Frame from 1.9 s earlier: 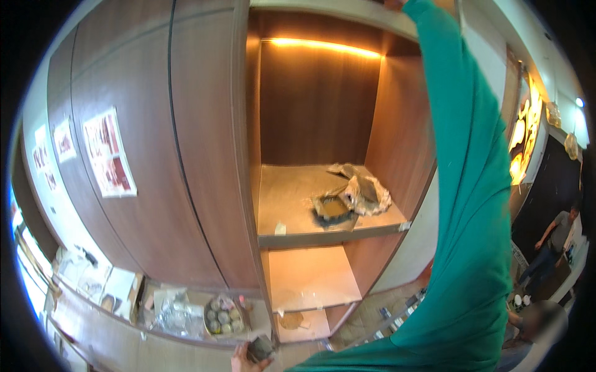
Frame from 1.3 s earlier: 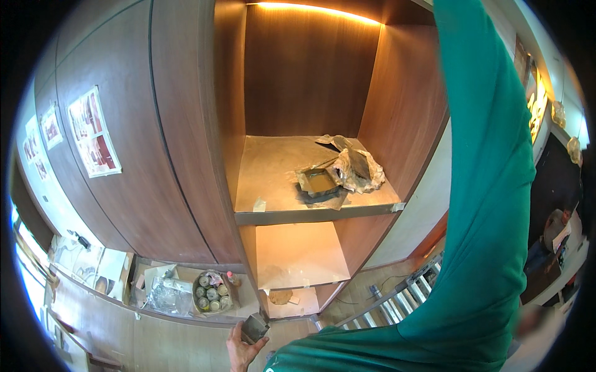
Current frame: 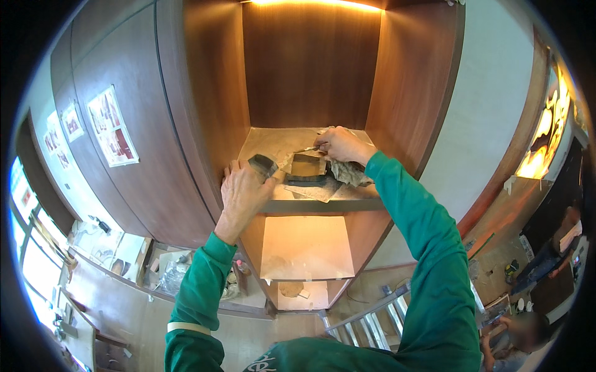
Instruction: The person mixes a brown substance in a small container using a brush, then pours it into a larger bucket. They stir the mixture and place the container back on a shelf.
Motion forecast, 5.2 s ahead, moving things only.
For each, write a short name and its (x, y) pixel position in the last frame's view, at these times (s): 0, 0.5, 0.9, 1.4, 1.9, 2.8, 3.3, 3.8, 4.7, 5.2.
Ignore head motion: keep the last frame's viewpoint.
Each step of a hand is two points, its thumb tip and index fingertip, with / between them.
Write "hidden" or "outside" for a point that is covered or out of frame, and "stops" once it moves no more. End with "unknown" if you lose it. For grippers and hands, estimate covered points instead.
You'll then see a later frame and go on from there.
small cut-off metal tin: (263, 167) (266, 181) (266, 181) (267, 175) (194, 230) outside outside (149, 346) outside outside
shallow metal tray of brown paint: (306, 167) (308, 169) (298, 143) (324, 156) (286, 300) (192, 285) (183, 280) stops
thin paintbrush: (315, 148) (318, 106) (338, 120) (355, 142) (313, 256) (204, 279) (192, 274) (160, 303) (103, 369) outside
left hand: (269, 181)/(248, 158) (295, 181)/(291, 158) (287, 156)/(273, 132) (274, 178)/(266, 151) (210, 249)/(178, 213) outside (199, 364)/(193, 371) (150, 337)/(136, 350) outside outside
right hand: (322, 148)/(316, 146) (328, 113)/(323, 108) (334, 128)/(331, 133) (338, 139)/(336, 145) (308, 278)/(310, 279) (199, 282)/(202, 283) (189, 276)/(193, 276) (158, 303)/(156, 306) (104, 369)/(106, 371) outside

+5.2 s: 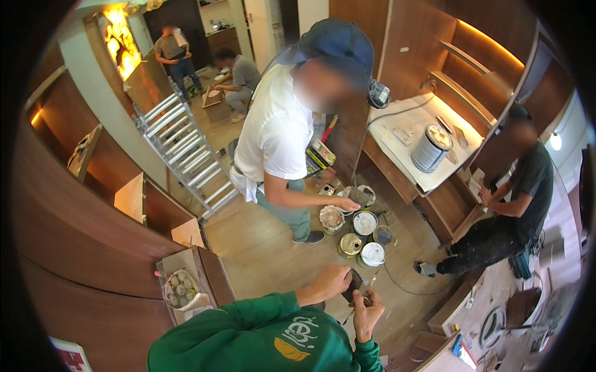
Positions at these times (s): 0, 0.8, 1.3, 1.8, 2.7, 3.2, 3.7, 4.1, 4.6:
small cut-off metal tin: (352, 285) (372, 263) (404, 250) (418, 249) (380, 236) (370, 239) (357, 284) (358, 289) (364, 273)
thin paintbrush: (365, 294) (386, 264) hidden hidden (395, 236) (380, 243) (365, 286) (363, 291) (370, 277)
left hand: (352, 275)/(348, 272) (355, 191)/(343, 179) (390, 203)/(383, 190) (340, 150)/(343, 156) (373, 229)/(385, 203) (361, 242)/(375, 225) (333, 250)/(331, 247) (342, 254)/(351, 250) (337, 256)/(343, 253)
right hand: (357, 292)/(363, 288) (379, 261)/(380, 268) (414, 248)/(413, 254) (426, 248)/(426, 253) (391, 236)/(391, 245) (376, 237)/(376, 245) (364, 284)/(360, 289) (363, 289)/(359, 293) (369, 274)/(365, 278)

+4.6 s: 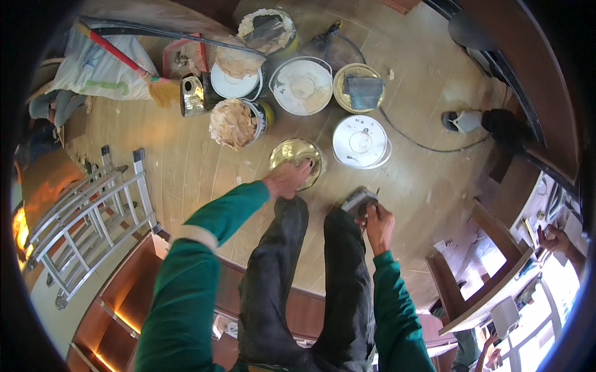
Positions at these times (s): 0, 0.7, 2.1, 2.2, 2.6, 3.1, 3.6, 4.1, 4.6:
small cut-off metal tin: (359, 202) (300, 185) (291, 187) (290, 188) (285, 187) (275, 187) (273, 189) (282, 188) (344, 180)
thin paintbrush: (373, 206) (325, 199) (312, 192) (312, 190) (306, 188) (299, 184) (294, 186) (305, 186) (363, 182)
green and yellow can with gold top: (296, 165) (257, 236) (265, 268) (264, 266) (262, 266) (255, 264) (254, 266) (258, 255) (283, 168)
left hand: (293, 188)/(300, 170) (235, 258)/(258, 238) (232, 275)/(255, 244) (231, 276)/(256, 244) (228, 276)/(254, 242) (224, 272)/(247, 239) (224, 277)/(246, 241) (227, 275)/(255, 240) (261, 200)/(273, 164)
right hand: (370, 204)/(365, 211) (309, 192)/(320, 194) (299, 199)/(312, 195) (299, 201)/(309, 194) (295, 204)/(298, 195) (285, 204)/(294, 195) (282, 203)/(294, 197) (289, 202)/(302, 197) (352, 188)/(357, 191)

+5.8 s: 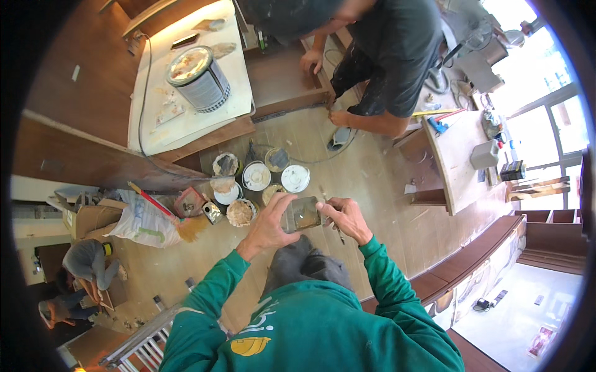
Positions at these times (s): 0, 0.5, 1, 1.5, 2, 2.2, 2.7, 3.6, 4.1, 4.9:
small cut-off metal tin: (303, 214) (342, 252) (314, 257) (277, 255) (287, 267) (285, 271) (289, 279) (278, 259) (265, 259) (289, 286)
thin paintbrush: (332, 216) (367, 258) (337, 266) (302, 268) (315, 269) (318, 278) (342, 284) (361, 295) (350, 322) (346, 314)
left hand: (297, 232)/(295, 198) (333, 267)/(316, 240) (308, 253)/(300, 256) (272, 252)/(261, 252) (284, 288)/(284, 253) (282, 287)/(280, 255) (287, 296)/(281, 261) (277, 276)/(265, 242) (273, 279)/(260, 240) (287, 301)/(283, 270)
right hand: (319, 208)/(326, 215) (360, 250)/(364, 254) (332, 261)/(335, 265) (295, 261)/(302, 264) (305, 263)/(312, 266) (318, 268)/(318, 266) (335, 286)/(347, 269) (347, 294)/(342, 283) (353, 318)/(351, 288) (322, 306)/(324, 303)

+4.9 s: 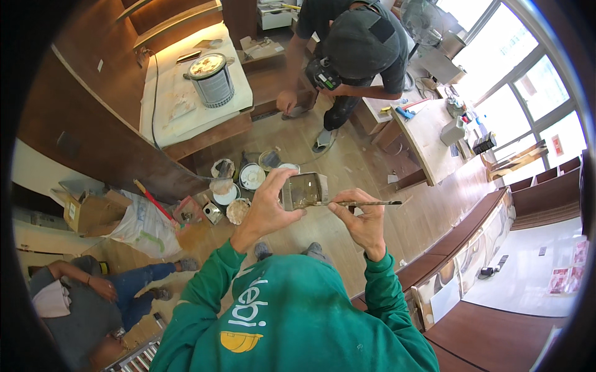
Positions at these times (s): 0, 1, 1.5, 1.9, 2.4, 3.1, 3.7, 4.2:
small cut-off metal tin: (304, 191) (316, 191) (308, 190) (290, 191) (277, 192) (271, 198) (267, 200) (264, 210)
thin paintbrush: (356, 204) (356, 197) (352, 191) (339, 182) (324, 178) (311, 185) (310, 187) (301, 189)
left hand: (303, 211)/(299, 172) (312, 212)/(312, 173) (305, 210)/(304, 171) (285, 210)/(286, 172) (276, 213)/(272, 174) (269, 218)/(264, 180) (265, 221)/(259, 183) (260, 229)/(262, 190)
right hand: (334, 201)/(336, 195) (339, 198)/(335, 192) (333, 195)/(330, 187) (320, 191)/(315, 186) (298, 187)/(297, 185) (289, 191)/(293, 195) (289, 190)/(291, 194) (297, 182)/(300, 194)

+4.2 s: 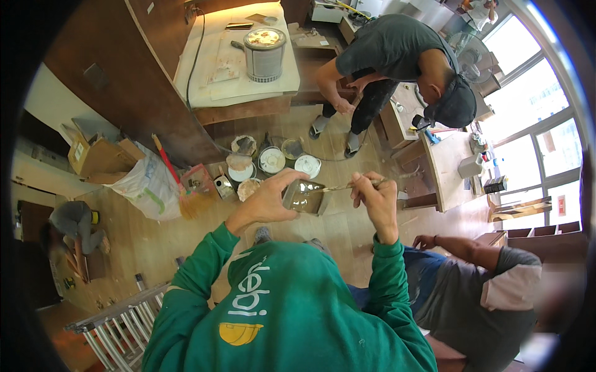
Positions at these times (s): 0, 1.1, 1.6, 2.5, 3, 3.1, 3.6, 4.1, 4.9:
small cut-off metal tin: (306, 197) (302, 214) (303, 215) (236, 177) (256, 202) (252, 206) (269, 259) (266, 275) (242, 202)
thin paintbrush: (350, 186) (356, 184) (358, 187) (356, 231) (272, 224) (268, 229) (273, 288) (265, 302) (251, 221)
left hand: (297, 215)/(309, 177) (286, 231)/(307, 195) (288, 232)/(308, 197) (241, 192)/(229, 169) (243, 209)/(256, 183) (241, 212)/(254, 185) (198, 247)/(201, 249) (175, 239)/(176, 242) (239, 195)/(241, 189)
right hand: (350, 178)/(347, 190) (351, 182)/(348, 185) (356, 185)/(354, 186) (354, 226)/(349, 225) (266, 210)/(263, 210) (263, 215)/(260, 216) (276, 273)/(272, 268) (271, 286)/(268, 283) (247, 209)/(247, 212)

